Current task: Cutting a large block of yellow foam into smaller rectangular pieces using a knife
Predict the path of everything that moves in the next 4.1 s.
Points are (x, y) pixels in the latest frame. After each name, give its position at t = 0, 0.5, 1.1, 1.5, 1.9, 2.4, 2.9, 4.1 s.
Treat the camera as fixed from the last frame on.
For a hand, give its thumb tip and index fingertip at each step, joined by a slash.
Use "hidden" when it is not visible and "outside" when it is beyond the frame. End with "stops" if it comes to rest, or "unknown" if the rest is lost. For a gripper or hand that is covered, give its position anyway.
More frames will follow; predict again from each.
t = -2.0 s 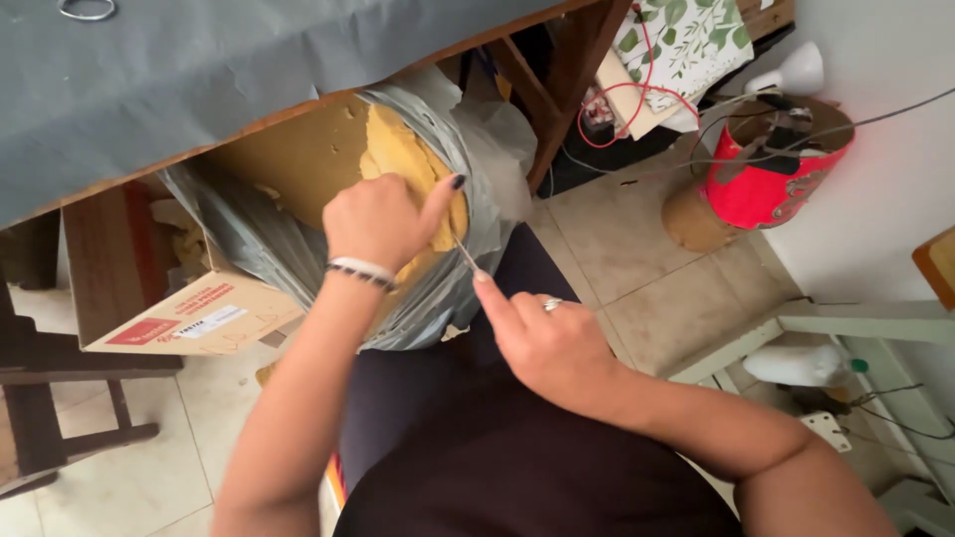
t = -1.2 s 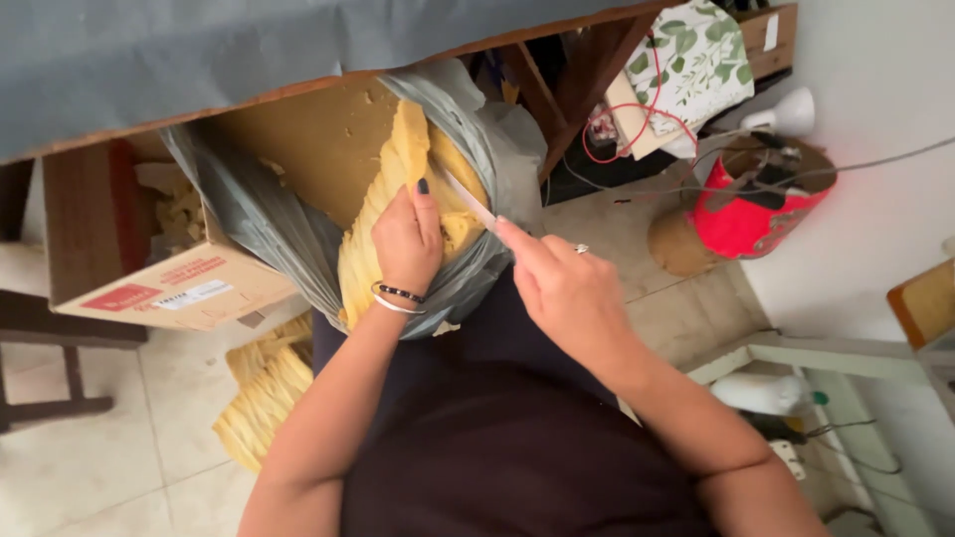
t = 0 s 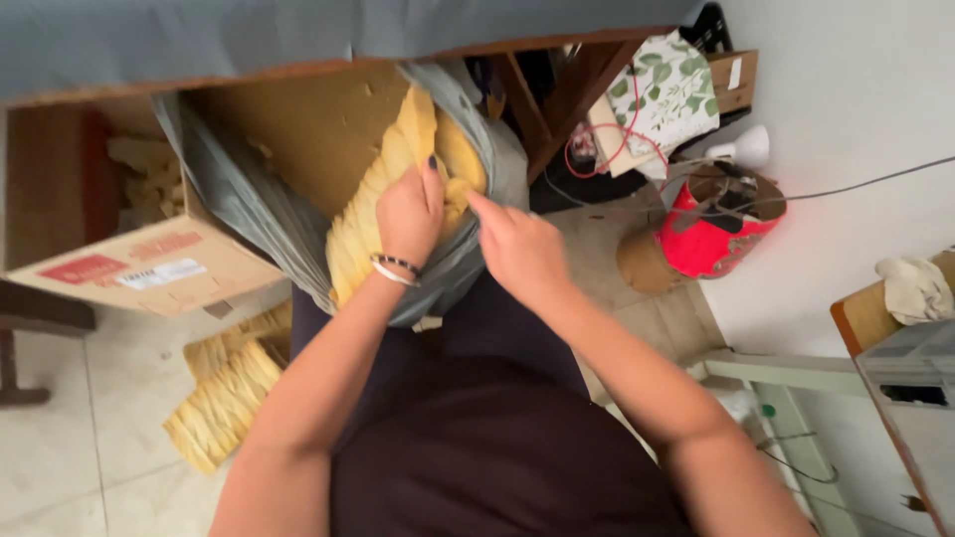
table knife: (464, 191) (454, 202) (456, 257) (458, 261) (464, 246) (470, 171) (408, 173) (408, 189)
ridged yellow foam slice: (379, 194) (376, 187) (397, 204) (371, 196) (393, 185) (368, 202) (350, 212) (354, 215)
left hand: (432, 165)/(427, 193) (417, 157)/(419, 183) (420, 151)/(408, 109) (443, 131)/(431, 122) (385, 171)/(372, 123) (397, 185)/(386, 144) (399, 181)/(387, 139) (391, 206)/(376, 162)
right hand: (483, 225)/(467, 198) (468, 222)/(454, 197) (481, 305)/(462, 273) (477, 303)/(462, 264) (493, 295)/(472, 252) (509, 211)/(487, 187) (426, 191)/(414, 167) (417, 197)/(403, 185)

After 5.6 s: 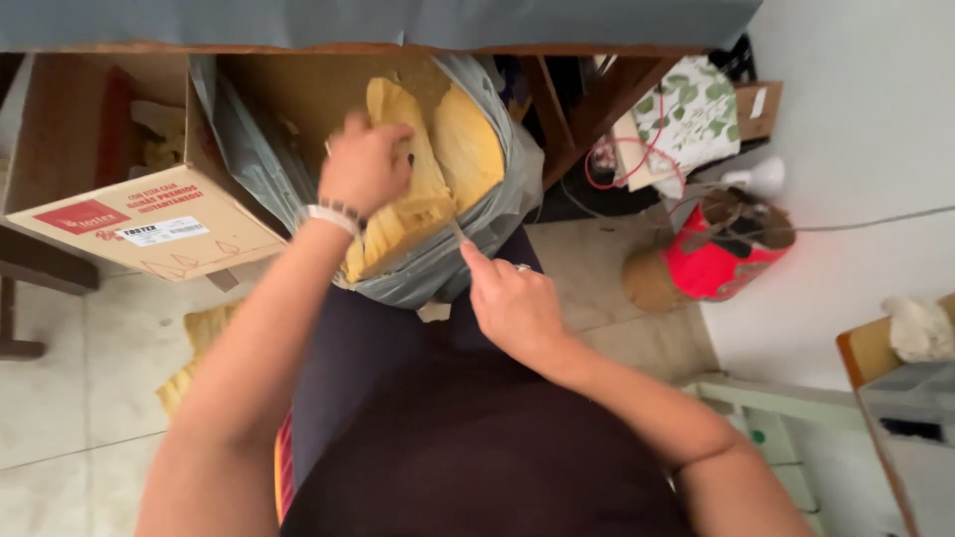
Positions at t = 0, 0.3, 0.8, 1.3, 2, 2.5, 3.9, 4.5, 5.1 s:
table knife: (460, 236) (461, 230) (493, 216) (458, 185) (457, 208) (464, 225) (450, 257) (454, 268) (453, 187)
ridged yellow foam slice: (400, 194) (388, 182) (407, 194) (399, 205) (406, 214) (413, 207) (405, 209) (382, 193) (420, 235)
left hand: (408, 161)/(413, 138) (469, 140)/(418, 109) (403, 172)/(382, 163) (412, 178)/(391, 163) (419, 185)/(404, 154) (418, 181)/(401, 156) (382, 178)/(371, 160) (422, 161)/(409, 141) (407, 183)/(394, 199)
right hand: (482, 280)/(464, 248) (477, 277)/(465, 239) (530, 260)/(506, 229) (484, 219)/(468, 193) (481, 230)/(465, 209) (488, 250)/(471, 230) (468, 287)/(461, 262) (475, 310)/(463, 281) (479, 219)/(462, 200)

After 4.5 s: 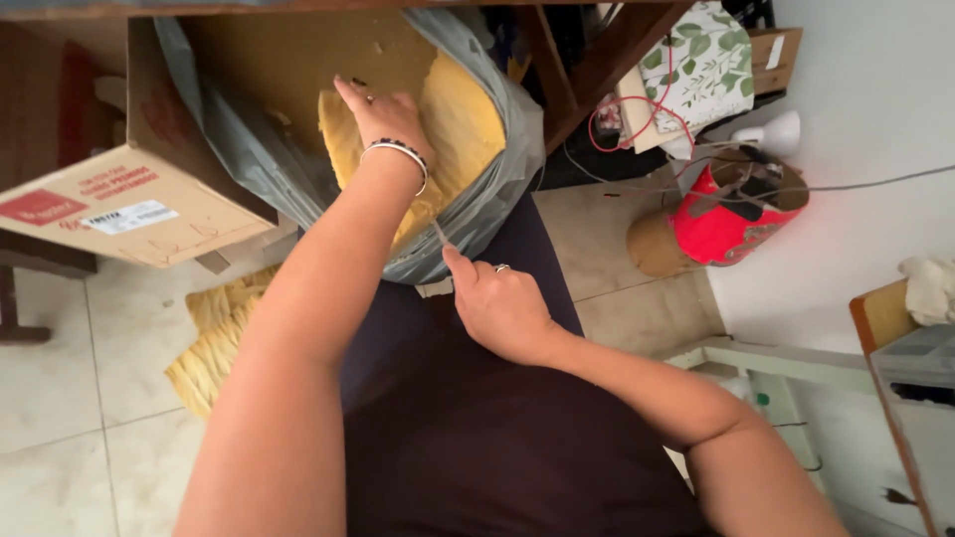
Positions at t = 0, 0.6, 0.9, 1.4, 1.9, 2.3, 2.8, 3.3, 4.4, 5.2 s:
table knife: (443, 240) (438, 153) (404, 144) (398, 167) (400, 175) (427, 212) (426, 219) (420, 236) (405, 258) (403, 185)
ridged yellow foam slice: (366, 161) (409, 205) (401, 214) (395, 212) (391, 217) (377, 211) (362, 210) (352, 214) (333, 188) (354, 234)
left hand: (406, 124)/(393, 102) (391, 149)/(379, 166) (391, 151)/(386, 166) (385, 157)/(384, 175) (373, 169)/(369, 186) (355, 164)/(349, 181) (347, 160)/(333, 177) (337, 174)/(322, 190) (339, 149)/(355, 143) (358, 177)/(352, 196)
right hand: (467, 284)/(454, 254) (468, 186)/(449, 167) (432, 177)/(427, 166) (413, 179)/(410, 172) (410, 189)/(407, 180) (457, 240)/(443, 223) (460, 248)/(448, 230) (452, 273)/(440, 251) (432, 303)/(421, 270) (434, 216)/(421, 199)

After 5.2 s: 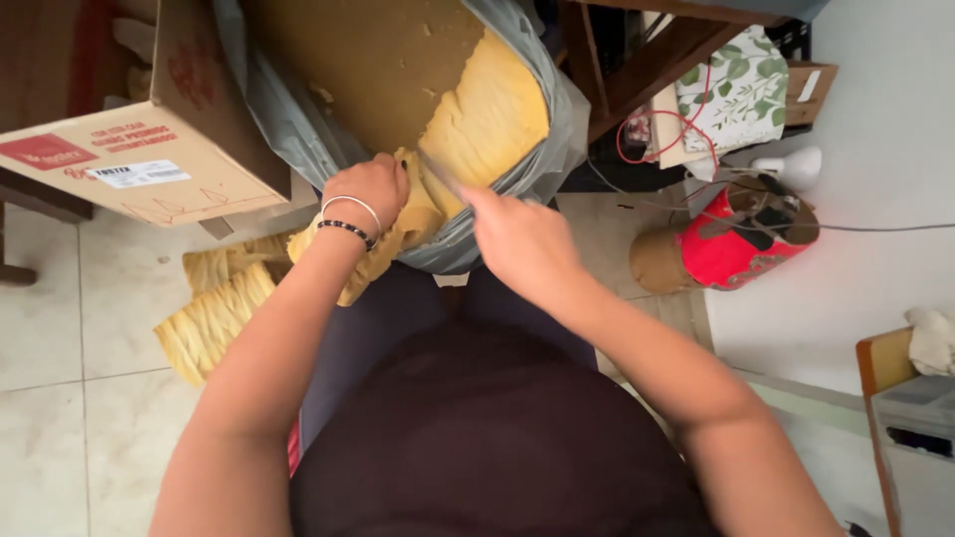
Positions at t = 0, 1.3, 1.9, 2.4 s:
table knife: (452, 183) (417, 197) (401, 202) (412, 250)
ridged yellow foam slice: (385, 224) (364, 242) (339, 227) (321, 215)
left hand: (398, 167)/(386, 185) (390, 185)/(375, 198) (353, 170)/(346, 183) (337, 166)/(320, 178)
right hand: (479, 219)/(467, 200) (431, 212)/(427, 202) (416, 222)/(410, 208) (427, 274)/(424, 257)

